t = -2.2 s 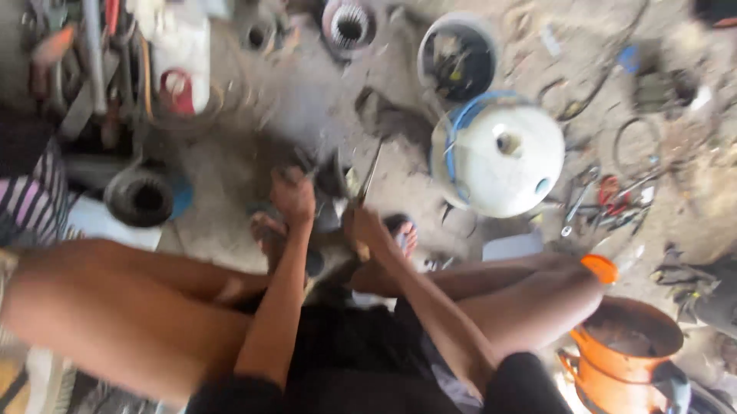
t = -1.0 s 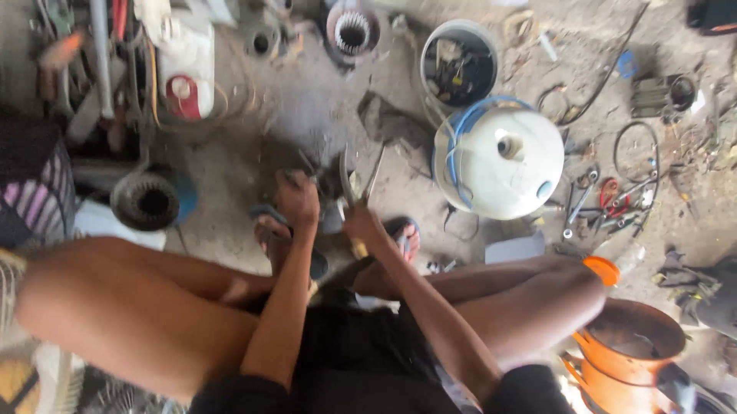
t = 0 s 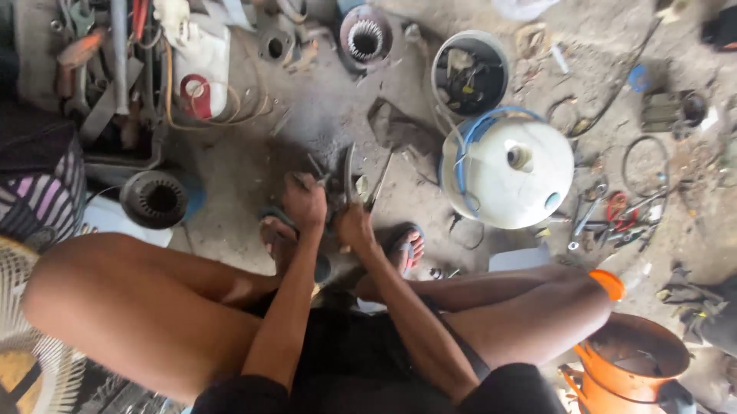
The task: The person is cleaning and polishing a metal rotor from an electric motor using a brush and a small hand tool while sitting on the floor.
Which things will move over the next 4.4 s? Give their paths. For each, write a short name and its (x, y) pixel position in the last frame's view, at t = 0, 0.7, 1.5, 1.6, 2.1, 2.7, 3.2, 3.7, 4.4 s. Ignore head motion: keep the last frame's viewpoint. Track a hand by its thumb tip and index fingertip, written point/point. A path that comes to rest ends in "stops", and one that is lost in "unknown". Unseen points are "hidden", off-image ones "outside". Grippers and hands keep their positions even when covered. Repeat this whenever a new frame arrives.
wire brush with yellow handle: (349, 184) (348, 200) (347, 185) (346, 198) (347, 179) (348, 181) (341, 190) (350, 179) (347, 205)
right hand: (344, 223)/(349, 220) (344, 232)/(348, 232) (345, 214)/(349, 219) (342, 226)/(347, 234) (344, 204)/(349, 211) (356, 201)/(348, 211) (338, 228)/(344, 223) (350, 206)/(355, 211) (367, 217)/(361, 214)

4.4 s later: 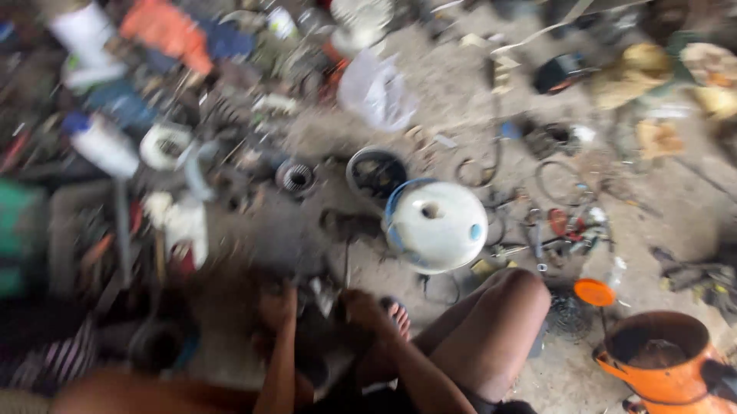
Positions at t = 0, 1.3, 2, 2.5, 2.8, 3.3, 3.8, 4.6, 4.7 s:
metal rotor with fan blades: (304, 297) (289, 271) (280, 280) (281, 292) (283, 293) (284, 289) (291, 290) (291, 290) (296, 287)
wire brush with yellow handle: (329, 299) (334, 227) (290, 239) (279, 260) (280, 262) (297, 244) (312, 258) (329, 261) (351, 248)
left hand: (283, 284)/(278, 289) (247, 278)/(237, 271) (252, 273)/(255, 269) (249, 292)/(268, 283) (250, 299)/(265, 287) (266, 278)/(255, 290) (278, 284)/(264, 288) (277, 277)/(268, 287) (278, 271)/(263, 290)
right hand: (349, 304)/(344, 304) (323, 273)/(343, 262) (297, 286)/(317, 273) (297, 301)/(309, 276) (298, 301)/(308, 281) (300, 286)/(317, 274) (313, 269)/(317, 275) (343, 268)/(354, 276) (361, 262)/(368, 269)

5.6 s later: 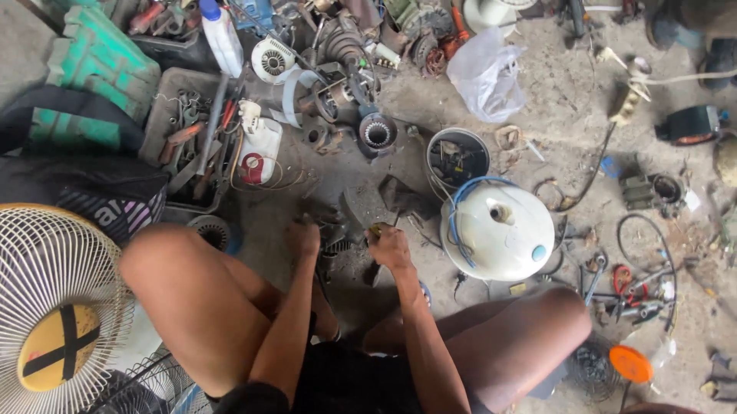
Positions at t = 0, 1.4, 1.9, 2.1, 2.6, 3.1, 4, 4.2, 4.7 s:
metal rotor with fan blades: (329, 230) (340, 239) (339, 241) (334, 242) (329, 234) (336, 239) (339, 243) (340, 237) (340, 231)
wire brush with yellow handle: (358, 219) (305, 212) (321, 202) (329, 209) (319, 207) (325, 211) (336, 213) (339, 212) (360, 216)
left hand: (302, 218)/(299, 223) (320, 244)/(317, 242) (316, 235)/(317, 238) (312, 233)/(313, 238) (315, 237)/(314, 249) (317, 235)/(322, 239) (311, 235)/(313, 242) (318, 230)/(316, 234) (336, 240)/(332, 248)
right hand: (369, 230)/(377, 232) (321, 212)/(323, 209) (311, 189)/(314, 190) (323, 198)/(328, 203) (344, 189)/(342, 195) (338, 190)/(348, 208) (351, 187)/(360, 201) (355, 205)/(366, 196) (374, 214)/(377, 212)

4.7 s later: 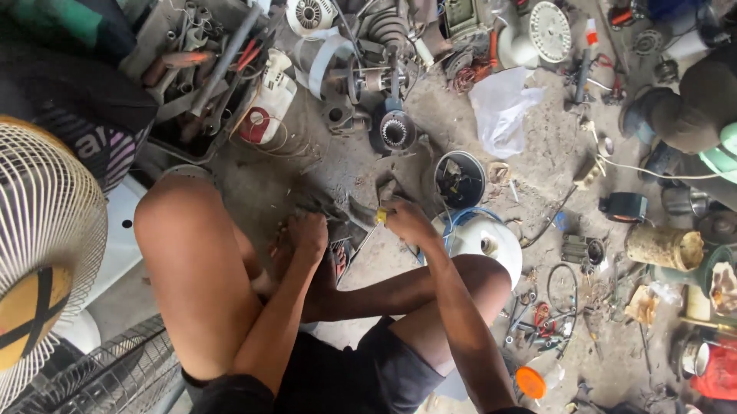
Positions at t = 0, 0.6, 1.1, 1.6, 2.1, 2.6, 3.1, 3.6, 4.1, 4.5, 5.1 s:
wire brush with yellow handle: (366, 213) (360, 197) (359, 207) (339, 198) (340, 204) (340, 197) (337, 200) (353, 205) (337, 192) (338, 196) (357, 212)
right hand: (384, 217)/(383, 212) (369, 211)/(368, 203) (373, 216)/(363, 200) (345, 216)/(341, 202) (354, 220)/(350, 207) (357, 221)/(352, 207) (356, 223)/(351, 211) (370, 227)/(361, 212) (354, 221)/(349, 204) (353, 220)/(349, 202) (371, 232)/(365, 216)

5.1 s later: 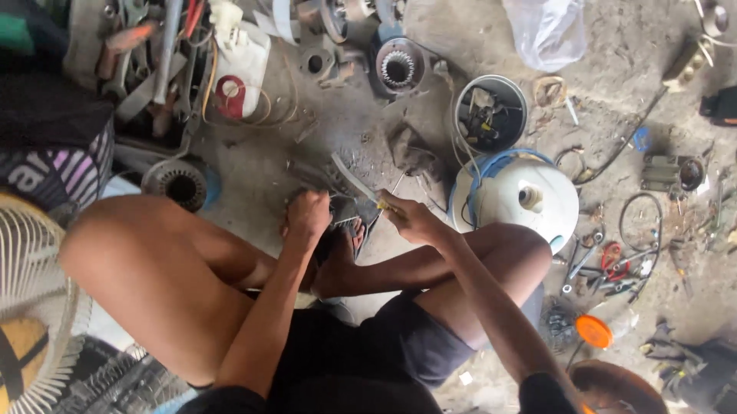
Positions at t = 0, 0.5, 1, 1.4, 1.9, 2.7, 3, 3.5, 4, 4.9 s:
metal rotor with fan blades: (333, 195) (332, 191) (329, 193) (326, 188) (325, 187) (324, 187) (324, 193) (322, 178) (323, 187) (324, 189)
wire brush with yellow handle: (363, 187) (340, 164) (342, 175) (350, 178) (348, 174) (351, 178) (354, 184) (342, 161) (340, 168) (355, 181)
left hand: (322, 213)/(317, 206) (327, 211)/(320, 199) (319, 215)/(314, 208) (320, 213)/(313, 202) (318, 211)/(312, 203) (317, 207)/(310, 196) stops
right hand: (381, 212)/(373, 191) (361, 196)/(355, 172) (365, 206)/(358, 182) (366, 208)/(361, 184) (371, 205)/(365, 184) (365, 205)/(358, 181) (368, 208)/(363, 187) (361, 197)/(357, 171) (356, 195)/(351, 172) (370, 204)/(364, 179)

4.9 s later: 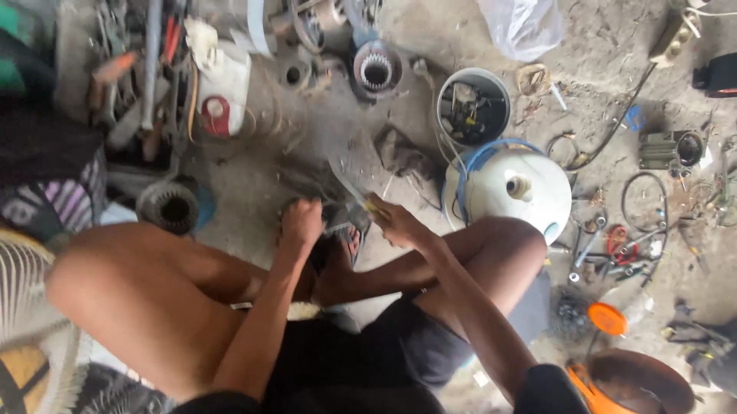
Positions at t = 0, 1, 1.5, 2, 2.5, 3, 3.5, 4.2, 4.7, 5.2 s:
metal rotor with fan blades: (327, 204) (319, 198) (326, 177) (313, 177) (312, 179) (309, 261) (304, 336) (322, 266) (344, 288) (324, 267)
wire brush with yellow handle: (355, 193) (384, 171) (361, 158) (429, 171) (484, 159) (461, 215) (451, 308) (375, 339) (373, 285) (367, 320)
left hand: (316, 221)/(311, 210) (345, 228)/(303, 206) (341, 211)/(310, 184) (298, 217)/(296, 185) (270, 215)/(293, 199) (262, 288)/(266, 225) (258, 367)/(264, 274) (304, 297)/(288, 224) (318, 316)/(301, 258) (304, 300)/(281, 229)
right hand: (370, 215)/(364, 191) (378, 203)/(387, 208) (359, 212)/(363, 202) (411, 268)/(409, 241) (460, 233)/(451, 211) (469, 285)/(458, 269) (473, 379)/(497, 339) (396, 403)/(403, 378) (386, 361)/(400, 324) (379, 385)/(390, 344)

